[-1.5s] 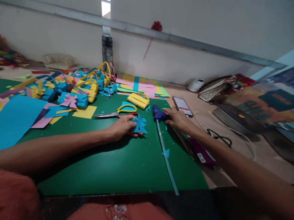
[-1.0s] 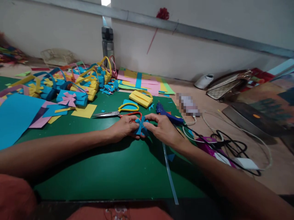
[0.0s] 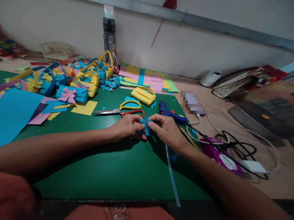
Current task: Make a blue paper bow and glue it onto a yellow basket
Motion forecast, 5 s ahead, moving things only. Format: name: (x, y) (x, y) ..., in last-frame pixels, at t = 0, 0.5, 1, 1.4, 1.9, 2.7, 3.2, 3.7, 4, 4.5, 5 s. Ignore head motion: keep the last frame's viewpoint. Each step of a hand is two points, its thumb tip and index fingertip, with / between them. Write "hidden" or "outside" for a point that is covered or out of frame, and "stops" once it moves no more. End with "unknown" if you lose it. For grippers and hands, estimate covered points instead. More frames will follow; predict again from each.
blue paper bow: (146, 126) (144, 129) (144, 129) (144, 129) (145, 130) (144, 131) (143, 131) (142, 132) stops
right hand: (148, 122)/(146, 124) (147, 124)/(146, 127) (147, 124)/(145, 125) (148, 124)/(146, 126) (148, 124)/(148, 127) (150, 124)/(146, 126) (151, 126)/(147, 127) (151, 128)/(147, 127) (151, 126)/(146, 126) (151, 130)/(145, 130) (150, 131)/(144, 132)

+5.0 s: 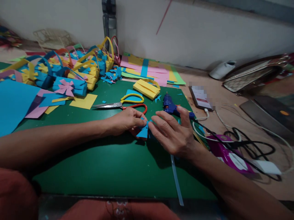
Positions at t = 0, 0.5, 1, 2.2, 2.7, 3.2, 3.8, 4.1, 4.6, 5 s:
blue paper bow: (144, 130) (144, 130) (149, 128) (149, 129) (149, 128) (149, 130) (150, 131) stops
left hand: (146, 124)/(147, 125) (148, 123)/(146, 125) (148, 124)/(146, 126) (149, 125)/(147, 129) (150, 124)/(147, 128) (151, 127)/(149, 131) (149, 127)/(147, 128) (149, 127)/(148, 127) (151, 128)/(148, 128) (152, 129)/(149, 130)
right hand: (154, 127)/(147, 128) (153, 127)/(147, 127) (159, 117)/(155, 112) (153, 125)/(155, 132) (156, 118)/(156, 112) (153, 124)/(152, 112) (157, 115)/(155, 109) (152, 121)/(152, 110) (153, 120)/(152, 111) (152, 125)/(151, 113)

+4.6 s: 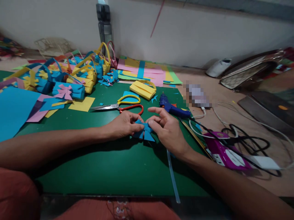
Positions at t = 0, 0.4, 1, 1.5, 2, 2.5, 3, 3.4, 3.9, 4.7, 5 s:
blue paper bow: (145, 131) (144, 132) (144, 133) (143, 133) (145, 132) (146, 132) (145, 130) (145, 127) (149, 121) (149, 124) (149, 124)
left hand: (146, 127)/(143, 128) (147, 128)/(144, 129) (148, 126)/(143, 129) (147, 126)/(141, 129) (149, 130)/(144, 131) (149, 131)/(145, 131) (150, 124)/(143, 127) (150, 117)/(144, 123) (148, 113)/(143, 119) (135, 89)/(133, 89) (141, 89)/(147, 78)
right hand: (148, 120)/(147, 110) (147, 125)/(146, 113) (149, 125)/(147, 111) (148, 126)/(146, 112) (148, 123)/(147, 112) (148, 123)/(147, 114) (149, 120)/(147, 111) (148, 122)/(149, 110) (154, 116)/(155, 105) (152, 118)/(146, 109) (147, 123)/(143, 115)

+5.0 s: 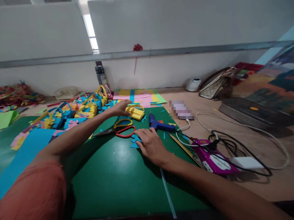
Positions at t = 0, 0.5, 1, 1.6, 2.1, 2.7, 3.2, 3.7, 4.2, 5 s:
blue hot glue gun: (156, 125) (156, 125) (156, 125) (156, 125) (156, 125) (156, 125) (153, 123) (158, 108) (151, 131) (147, 142)
yellow paper basket: (136, 113) (137, 113) (138, 116) (136, 127) (130, 138) (125, 134) (122, 134) (124, 132) (121, 132) (121, 133)
left hand: (130, 113)/(133, 105) (128, 114)/(138, 106) (137, 123)/(138, 109) (109, 106)/(110, 99) (127, 129)/(142, 134) (124, 124)/(136, 133) (124, 122)/(135, 132) (124, 120)/(133, 128) (123, 119)/(132, 128) (123, 120)/(132, 131)
right hand: (137, 141)/(133, 134) (139, 141)/(134, 131) (149, 116)/(150, 113) (146, 118)/(146, 121) (139, 126)/(139, 125) (156, 120)/(155, 113) (164, 127)/(157, 122) (151, 116)/(157, 126) (144, 141)/(142, 140) (141, 151)/(137, 138)

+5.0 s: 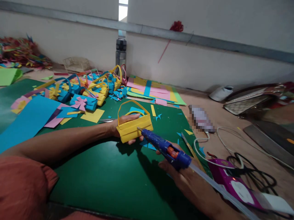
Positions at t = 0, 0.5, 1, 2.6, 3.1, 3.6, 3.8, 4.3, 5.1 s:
blue hot glue gun: (167, 150) (168, 150) (168, 150) hidden hidden (166, 151) (170, 151) (178, 128) (175, 129)

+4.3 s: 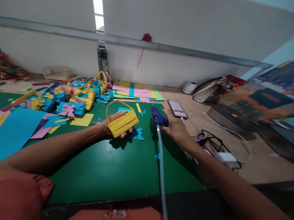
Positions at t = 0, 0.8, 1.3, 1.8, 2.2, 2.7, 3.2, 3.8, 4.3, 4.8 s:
blue paper bow: (137, 134) (137, 134) (137, 134) (137, 134) (133, 137) (139, 131) (148, 120) (153, 128) (147, 130) (145, 134)
yellow paper basket: (123, 123) (123, 124) (124, 125) (124, 125) (123, 125) (122, 123) (123, 123) (127, 128) (133, 130) (133, 132)
left hand: (127, 112)/(136, 122) (126, 112)/(135, 123) (127, 113)/(135, 125) (127, 113)/(135, 126) (126, 113)/(135, 125) (125, 111)/(135, 122) (124, 110)/(135, 121) (131, 115)/(139, 127) (137, 117)/(143, 132) (138, 119)/(142, 136)
right hand: (160, 125)/(162, 109) (143, 126)/(145, 131) (138, 134)/(141, 134) (138, 129)/(138, 128) (134, 135)/(138, 135) (140, 127)/(141, 128) (147, 119)/(147, 115) (148, 124)/(149, 123) (146, 132)/(146, 125) (144, 135)/(145, 130)

